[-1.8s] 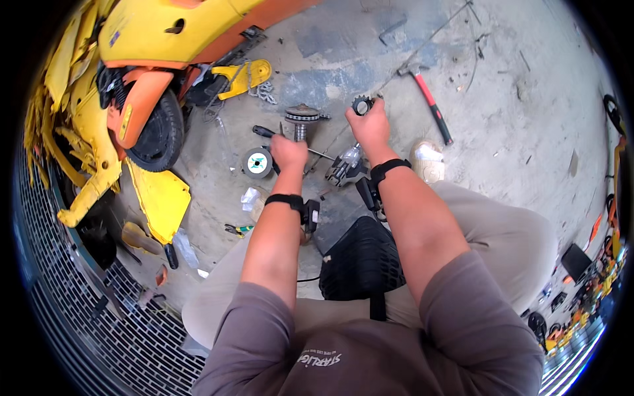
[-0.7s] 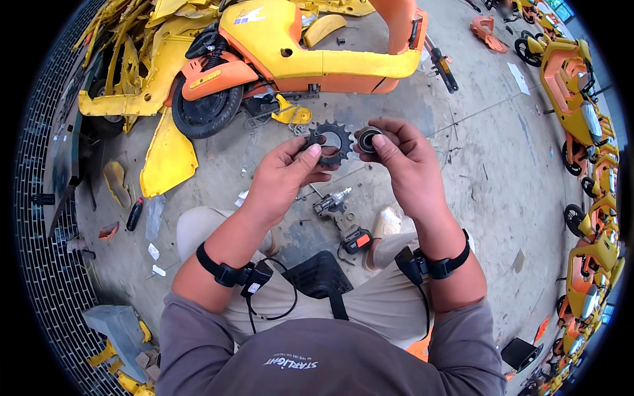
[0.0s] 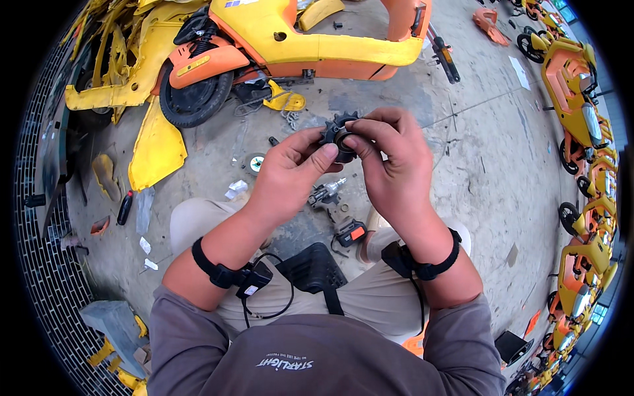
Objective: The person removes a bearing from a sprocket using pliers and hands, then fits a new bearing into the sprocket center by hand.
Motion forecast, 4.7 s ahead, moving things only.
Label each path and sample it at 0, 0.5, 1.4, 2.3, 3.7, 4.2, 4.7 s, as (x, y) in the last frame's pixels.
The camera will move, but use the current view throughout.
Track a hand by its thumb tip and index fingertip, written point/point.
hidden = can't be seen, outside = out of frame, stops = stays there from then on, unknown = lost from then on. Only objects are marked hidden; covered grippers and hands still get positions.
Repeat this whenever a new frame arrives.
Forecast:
black toothed sprocket: (342, 137) (332, 139) (327, 142) (319, 120) (178, 128) (197, 138) (196, 142)
small round metal bearing: (346, 141) (336, 141) (330, 147) (322, 121) (181, 130) (195, 139) (196, 144)
left hand: (331, 144)/(339, 132) (321, 147)/(329, 135) (323, 150)/(323, 136) (314, 128)/(314, 111) (181, 115)/(191, 108) (206, 124)/(211, 128) (206, 131)/(208, 132)
right hand: (354, 142)/(355, 128) (347, 141)/(351, 131) (339, 139)/(344, 128) (330, 127)/(332, 107) (320, 188)/(325, 183) (290, 158)/(293, 157) (282, 150)/(288, 150)

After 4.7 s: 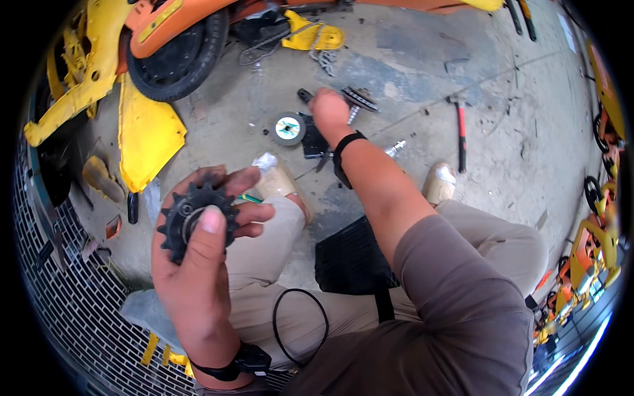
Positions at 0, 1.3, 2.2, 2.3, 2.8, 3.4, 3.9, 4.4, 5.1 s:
black toothed sprocket: (198, 221) hidden (490, 194) (461, 247) (474, 269) (378, 196) hidden hidden (432, 286)
thin metal pin: hidden hidden hidden (514, 125) (512, 304) hidden hidden hidden (462, 263)
left hand: (211, 203)/(212, 166) (487, 210)/(480, 186) (507, 243)/(514, 175) (490, 289)/(510, 215) (496, 278)/(518, 227) (416, 193)/(416, 118) (289, 94)/(264, 49) (446, 183)/(428, 144) (458, 279)/(483, 237)
right hand: (316, 102)/(323, 101) (400, 131)/(398, 130) (458, 119)/(442, 95) (509, 151)/(500, 118) (510, 314)/(521, 301) (454, 245)/(432, 215) (330, 167)/(321, 129) (413, 179)/(416, 166) (470, 274)/(481, 242)

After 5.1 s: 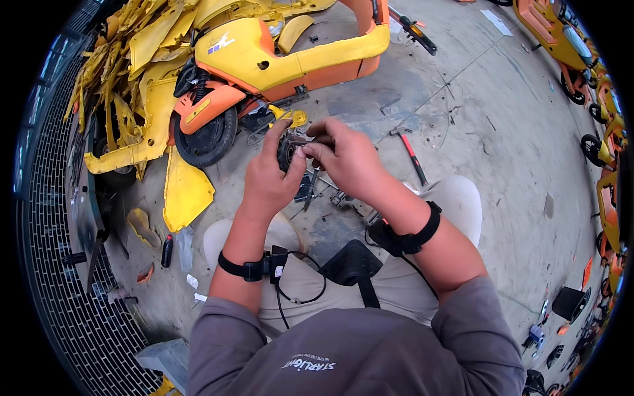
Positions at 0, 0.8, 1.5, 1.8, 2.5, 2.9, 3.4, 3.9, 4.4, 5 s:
black toothed sprocket: (285, 152) (271, 159) (277, 166) (280, 173) hidden hidden (251, 227) (242, 236) (250, 219) (295, 159)
thin metal pin: (300, 144) (287, 154) hidden hidden hidden hidden (268, 240) (258, 248) (284, 191) (302, 153)
left hand: (301, 150)/(287, 122) (284, 156)/(268, 121) (278, 166)/(264, 124) (275, 165)/(271, 128) (277, 172)/(277, 141) (277, 173)/(277, 145) (278, 219)/(256, 270) (244, 277)/(231, 287) (269, 194)/(233, 180) (300, 162)/(294, 141)
right hand: (309, 149)/(315, 138) (296, 159)/(296, 151) (292, 163)/(286, 154) (291, 166)/(285, 155) (292, 171)/(283, 158) (291, 175)/(282, 162) (282, 233)/(263, 224) (278, 239)/(261, 227) (282, 215)/(266, 196) (312, 157)/(313, 153)

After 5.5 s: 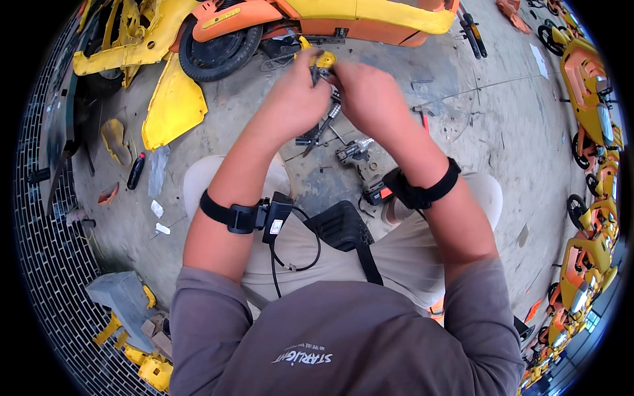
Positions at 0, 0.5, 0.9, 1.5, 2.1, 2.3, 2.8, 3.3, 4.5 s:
black toothed sprocket: (315, 73) (228, 70) (242, 61) (246, 51) (243, 74) (242, 82) (240, 101) (262, 90) (344, 78)
pliers with green and yellow handles: hidden hidden hidden hidden (217, 176) (217, 176) (225, 174) (221, 160) (428, 107)
left hand: (323, 79)/(317, 70) (243, 59)/(242, 50) (257, 50)/(254, 48) (266, 37)/(264, 38) (331, 70)/(324, 50) (303, 86)/(291, 56) (246, 117)/(239, 100) (267, 105)/(262, 89) (360, 61)/(360, 57)
right hand: (337, 84)/(339, 77) (243, 55)/(253, 44) (261, 38)/(263, 45) (440, 125)/(437, 126) (336, 114)/(341, 110) (285, 123)/(289, 119) (250, 176)/(254, 171) (238, 167)/(240, 160) (379, 134)/(381, 106)

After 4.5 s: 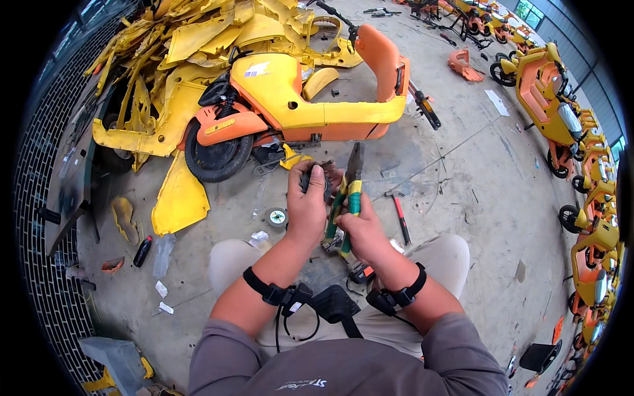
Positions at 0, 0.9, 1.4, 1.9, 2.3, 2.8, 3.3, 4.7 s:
black toothed sprocket: (309, 182) (318, 163) (322, 180) (316, 188) (290, 218) (287, 184) (295, 189) (322, 295)
small round metal bearing: hidden hidden hidden hidden (291, 218) (290, 184) hidden hidden
thin metal pin: hidden (337, 165) (335, 168) (326, 174) (319, 179) (310, 186) (313, 187) hidden
pliers with green and yellow handles: (350, 193) (364, 193) (366, 190) (364, 187) (339, 204) (335, 204) (341, 203) (323, 246)
left hand: (317, 169)/(318, 165) (334, 170)/(334, 160) (326, 176)/(326, 150) (323, 191)/(334, 178) (289, 219)/(310, 212) (281, 177)/(289, 162) (297, 189)/(296, 167) (354, 277)/(348, 299)
right hand: (341, 218)/(341, 198) (355, 229)/(353, 204) (348, 227)/(350, 198) (366, 213)/(362, 179) (357, 212)/(341, 190) (342, 241)/(336, 203) (338, 246)/(341, 206) (350, 255)/(332, 257)

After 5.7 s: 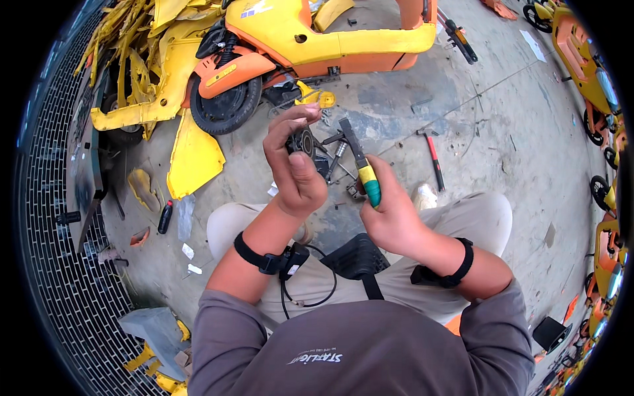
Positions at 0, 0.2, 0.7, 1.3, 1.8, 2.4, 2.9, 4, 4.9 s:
black toothed sprocket: (301, 145) (313, 151) (308, 135) (312, 174) (304, 149) (319, 163) (305, 147) (320, 154) (331, 170)
small round metal bearing: (306, 144) (307, 140) (310, 134) (313, 173) (309, 147) (324, 161) (310, 147) hidden (333, 170)
pliers with green and yellow handles: (364, 168) (364, 167) (359, 170) (367, 191) (369, 171) (370, 173) (364, 178) (372, 168) (376, 164)
left hand: (298, 160)/(298, 117) (324, 163)/(315, 126) (285, 115)/(316, 112) (312, 149)/(328, 162) (319, 163)/(296, 116) (330, 166)/(322, 141) (316, 170)/(301, 114) (329, 163)/(322, 117) (327, 181)/(342, 139)
right hand: (367, 204)/(367, 159) (369, 205)/(368, 160) (373, 192)/(372, 150) (392, 189)/(372, 169) (369, 212)/(365, 175) (373, 208)/(375, 167) (376, 202)/(376, 159) (371, 208)/(368, 164) (392, 184)/(383, 145)

